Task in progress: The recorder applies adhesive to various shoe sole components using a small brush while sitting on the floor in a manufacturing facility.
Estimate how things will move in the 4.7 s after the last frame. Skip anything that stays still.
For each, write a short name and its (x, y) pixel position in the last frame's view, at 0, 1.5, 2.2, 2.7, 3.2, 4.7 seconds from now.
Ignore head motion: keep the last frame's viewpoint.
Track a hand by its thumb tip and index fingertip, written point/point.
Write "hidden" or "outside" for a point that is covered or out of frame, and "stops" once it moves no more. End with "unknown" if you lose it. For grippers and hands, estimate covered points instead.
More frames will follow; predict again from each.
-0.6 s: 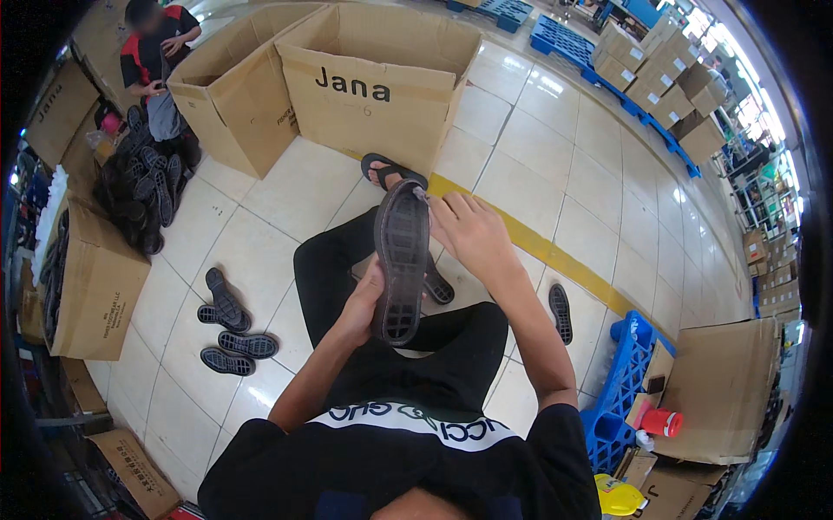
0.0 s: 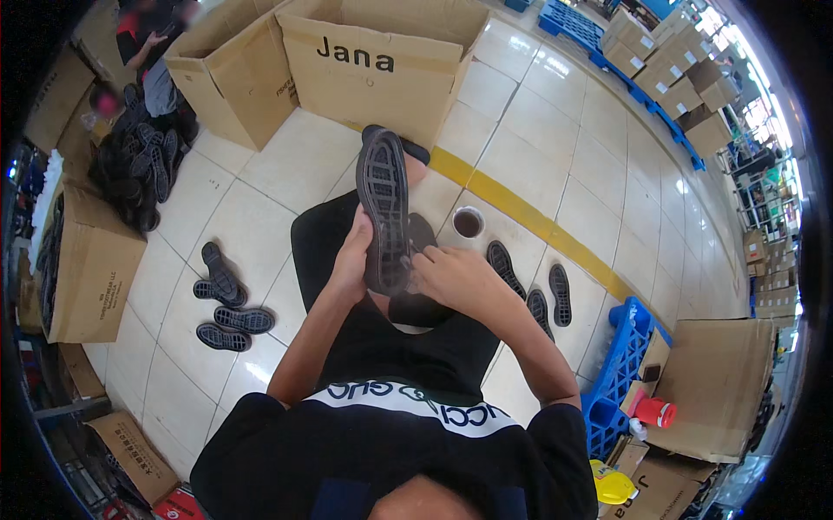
black rubber shoe sole: (384, 212) (366, 200) (256, 173) (287, 270) stops
black rubber shoe sole: (243, 318) (243, 318) (243, 318) (243, 318) (215, 328) (437, 241)
small metal adhesive brush: (409, 260) (410, 262) (473, 253) (504, 288) (481, 290) (482, 240)
left hand: (364, 212)/(384, 197) (345, 203)/(368, 187) (248, 187)/(265, 171) (271, 319)/(272, 327) (262, 338)/(253, 331) (331, 232)/(354, 243)
right hand: (422, 275)/(427, 265) (429, 284)/(424, 271) (478, 265)/(478, 257) (513, 292)/(508, 288) (503, 301)/(500, 297) (486, 238)/(483, 240)

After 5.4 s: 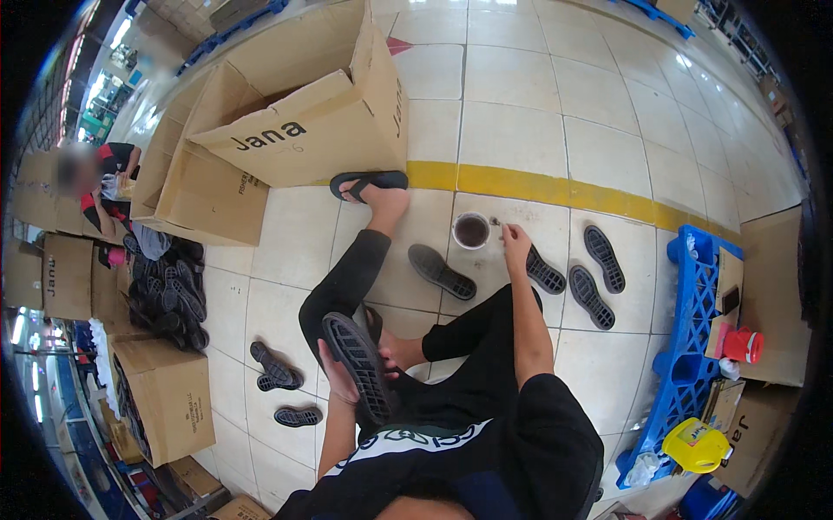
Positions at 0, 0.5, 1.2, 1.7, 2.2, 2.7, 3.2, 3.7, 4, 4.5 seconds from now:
black rubber shoe sole: (358, 367) (315, 395) (309, 406) (311, 416) (298, 389) (298, 393) (309, 397) (301, 385) stops
small metal adhesive brush: (501, 226) (447, 225) (346, 312) (348, 311) (367, 371) (346, 315) (316, 296) (368, 323) (393, 362) (343, 351)
left hand: (316, 342)/(369, 331) (306, 339)/(361, 323) (314, 332)/(354, 311) (315, 335)/(363, 317) (288, 321)/(337, 298) (294, 322)/(343, 299) (306, 324)/(362, 305) (294, 316)/(341, 297) (290, 313)/(336, 292) (286, 319)/(331, 293)
right hand: (505, 226)/(507, 227) (465, 228)/(458, 232) (361, 306)/(355, 318) (359, 312)/(359, 321) (377, 370)/(381, 362) (363, 326)/(356, 314) (339, 306)/(326, 297) (391, 333)/(380, 323) (406, 367)/(405, 359) (365, 358)/(356, 349)

